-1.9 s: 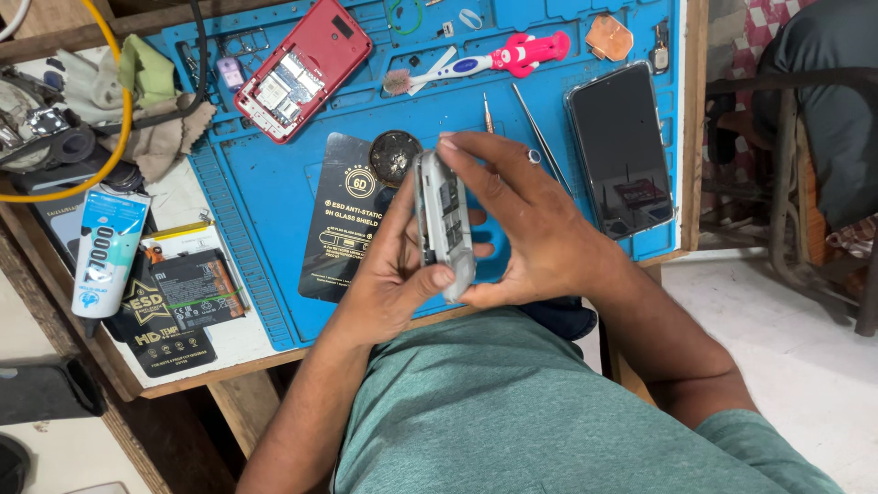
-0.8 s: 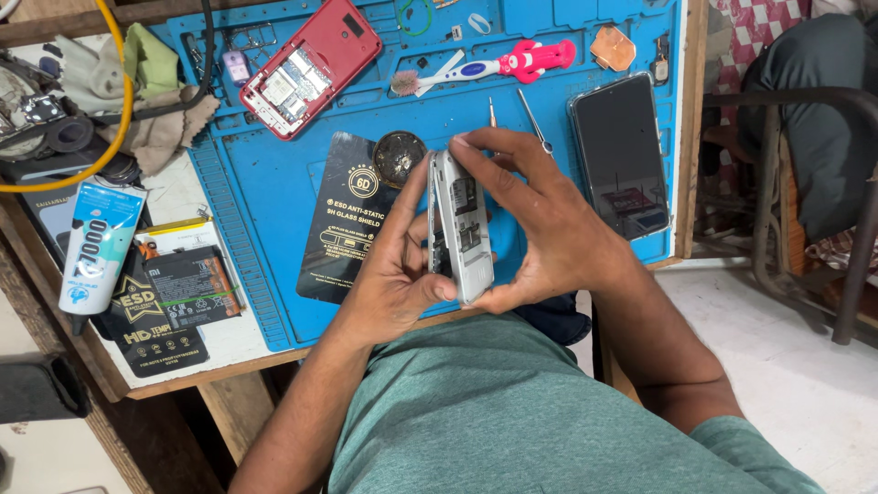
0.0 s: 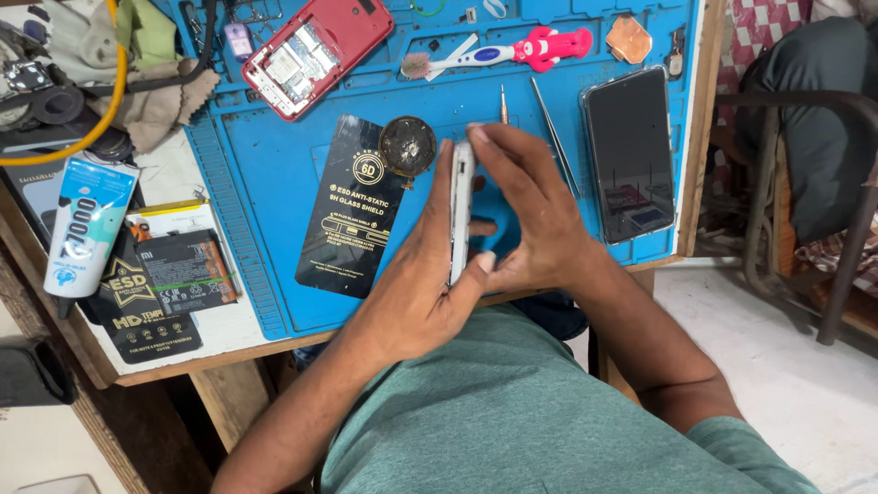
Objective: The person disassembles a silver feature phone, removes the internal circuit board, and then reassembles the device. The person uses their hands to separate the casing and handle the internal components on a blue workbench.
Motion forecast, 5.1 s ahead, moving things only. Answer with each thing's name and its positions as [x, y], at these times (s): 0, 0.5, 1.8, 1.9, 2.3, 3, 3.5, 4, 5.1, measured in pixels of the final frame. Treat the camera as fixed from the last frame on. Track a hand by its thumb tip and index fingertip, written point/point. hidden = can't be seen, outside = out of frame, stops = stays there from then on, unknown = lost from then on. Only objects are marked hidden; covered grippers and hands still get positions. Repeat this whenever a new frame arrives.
silver feature phone body with circuit board and screen: [462, 213] [461, 203] [468, 207] [470, 208] [467, 200] [490, 208] [505, 212] [470, 233] [467, 210]
silver phone front cover with clear window: [454, 213] [445, 203] [484, 208] [486, 209] [485, 200] [485, 202] [501, 201] [467, 225] [455, 198]
left hand: [486, 259]/[441, 142] [474, 257]/[447, 144] [489, 242]/[470, 146] [485, 246]/[468, 142] [509, 248]/[465, 138] [485, 244]/[496, 172] [492, 237]/[490, 199] [448, 202]/[469, 188] [448, 214]/[451, 186]
right hand: [450, 269]/[481, 141] [464, 304]/[497, 135] [475, 283]/[490, 132] [481, 296]/[498, 131] [463, 266]/[492, 136] [512, 226]/[514, 147] [552, 203]/[539, 180] [516, 272]/[507, 226] [493, 211]/[519, 145]

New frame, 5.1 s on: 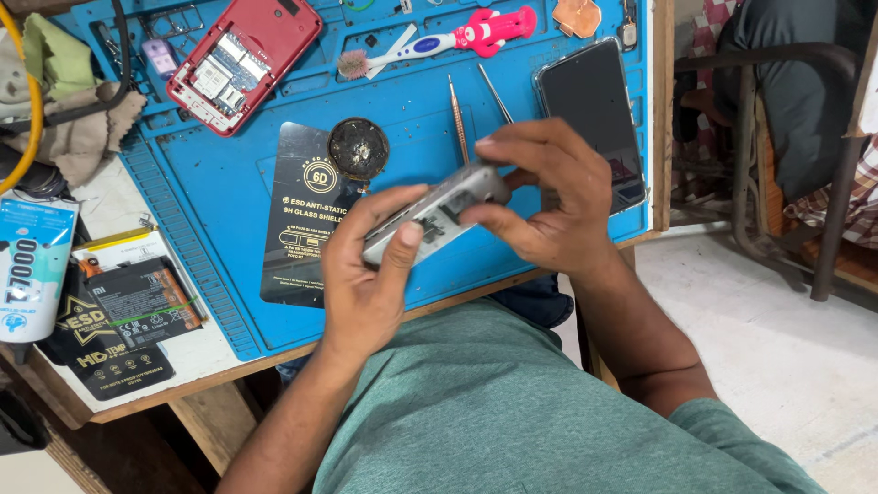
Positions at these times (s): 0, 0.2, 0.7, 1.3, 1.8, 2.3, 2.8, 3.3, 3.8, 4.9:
silver feature phone body with circuit board and screen: [436, 220] [440, 224] [475, 230] [485, 222] [446, 205] [451, 211] [447, 211] [452, 214] [446, 211] [453, 217]
silver phone front cover with clear window: [423, 207] [418, 215] [442, 223] [423, 222] [387, 210] [393, 217] [396, 214] [405, 223] [395, 218] [396, 213]
left hand: [417, 226]/[419, 193] [387, 213]/[424, 194] [468, 273]/[433, 161] [451, 261]/[413, 165] [449, 244]/[404, 168] [454, 244]/[403, 170] [454, 241]/[408, 166] [456, 248]/[415, 182] [450, 244]/[406, 172] [449, 246]/[408, 170]
right hand: [463, 218]/[484, 147] [457, 202]/[469, 138] [488, 196]/[490, 152] [509, 183]/[519, 142] [495, 199]/[484, 151] [489, 198]/[475, 148] [484, 202]/[469, 147] [489, 209]/[486, 191] [500, 197]/[490, 147] [474, 178]/[468, 156]

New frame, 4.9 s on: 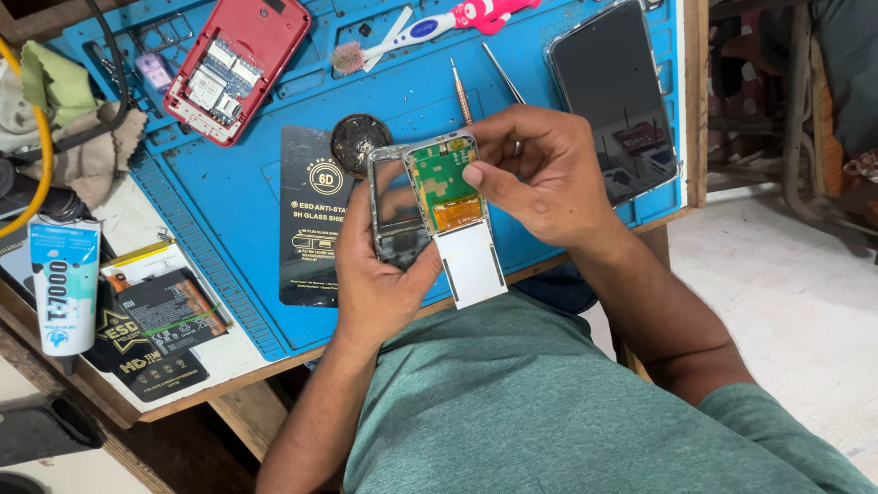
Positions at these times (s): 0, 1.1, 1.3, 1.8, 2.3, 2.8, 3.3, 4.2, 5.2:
silver feature phone body with circuit board and screen: [453, 209] [457, 191] [457, 190] [446, 192] [459, 192] [465, 195] [311, 224] [321, 231] [325, 240]
silver phone front cover with clear window: [395, 209] [398, 204] [397, 205] [388, 205] [399, 211] [406, 217] [261, 259] [266, 258] [272, 254]
small thin metal blade: hidden hidden hidden hidden hidden hidden [517, 159] hidden [400, 208]
left hand: [453, 238]/[404, 163] [454, 238]/[407, 162] [452, 240]/[408, 162] [445, 241]/[407, 166] [452, 241]/[406, 165] [459, 240]/[411, 167] [331, 266]/[259, 219] [319, 276]/[253, 220] [307, 282]/[260, 213]
right hand: [471, 166]/[463, 144] [468, 179]/[464, 125] [477, 183]/[469, 111] [494, 189]/[464, 98] [498, 175]/[476, 140] [500, 180]/[494, 176] [582, 66]/[578, 40] [543, 162]/[534, 146] [410, 211]/[386, 204]

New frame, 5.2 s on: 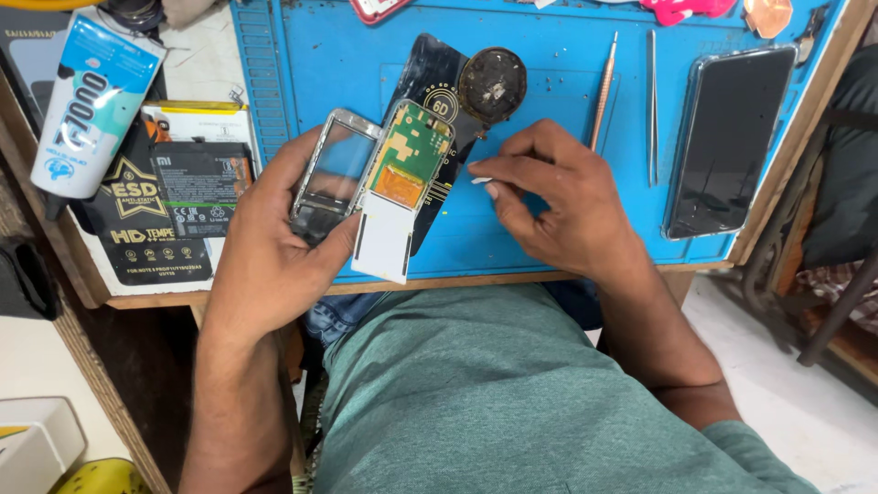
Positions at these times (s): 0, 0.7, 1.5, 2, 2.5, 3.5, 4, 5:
silver feature phone body with circuit board and screen: [401, 184] [403, 173] [441, 226] [404, 227] [467, 209] [477, 205] stops
silver phone front cover with clear window: [333, 178] [341, 198] [394, 271] [309, 276] [401, 253] [412, 242] [414, 242] [412, 234]
small thin metal blade: [481, 180] [486, 153] [475, 151] [481, 156] [505, 157] [504, 187] [502, 186] hidden
left hand: [357, 223]/[341, 129] [392, 238]/[322, 141] [412, 288]/[346, 204] [325, 296]/[333, 241] [427, 294]/[417, 194] [443, 284]/[440, 201] [441, 279]/[447, 204] [438, 271]/[447, 200]
right hand: [492, 186]/[476, 170] [502, 168]/[499, 150] [488, 168]/[486, 146] [496, 158]/[495, 152] [524, 159]/[522, 151] [513, 199]/[514, 186] [510, 198]/[510, 185] [517, 209]/[507, 186]

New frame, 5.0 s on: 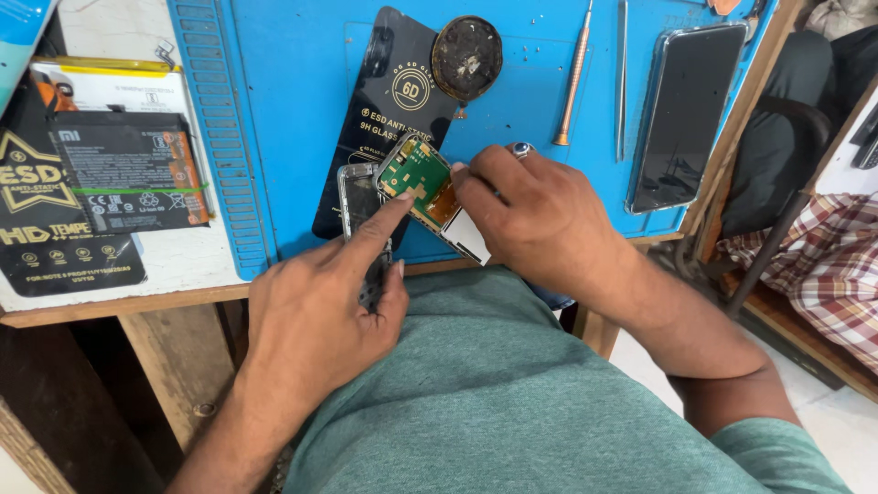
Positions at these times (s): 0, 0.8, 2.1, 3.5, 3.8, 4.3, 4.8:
silver phone front cover with clear window: [365, 231] [362, 232] [361, 225] [322, 232] [285, 204] [277, 175] [293, 182]
left hand: [396, 270]/[401, 191] [396, 273]/[400, 192] [400, 269]/[407, 193] [363, 271]/[352, 178] [339, 242]/[269, 126] [307, 220]/[248, 146] [405, 230]/[436, 164]
right hand: [475, 198]/[463, 174] [469, 187]/[472, 175] [473, 199]/[470, 183] [472, 197]/[471, 165] [468, 208]/[471, 169] [467, 210]/[468, 185] [460, 210]/[462, 188]

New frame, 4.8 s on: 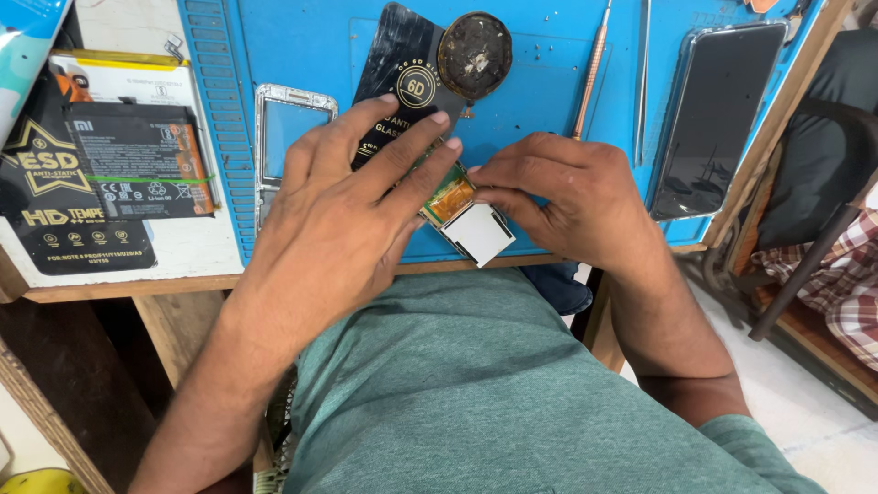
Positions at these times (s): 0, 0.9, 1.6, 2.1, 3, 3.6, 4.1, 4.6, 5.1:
silver feature phone body with circuit board and screen: [449, 199] [478, 198] [475, 201] stops
left hand: [418, 217]/[450, 151] [448, 247]/[448, 174] [453, 238]/[459, 192] [458, 242]/[459, 194] [455, 235]/[457, 190] [454, 231]/[455, 189] [457, 238]/[455, 191] stops
right hand: [475, 199]/[477, 176] [527, 141]/[518, 134] [494, 186]/[490, 175] [491, 187]/[492, 178] [490, 188]/[487, 177] [491, 190]/[486, 178] [501, 188]/[500, 178] [494, 189]/[494, 177] [490, 192]/[495, 178]

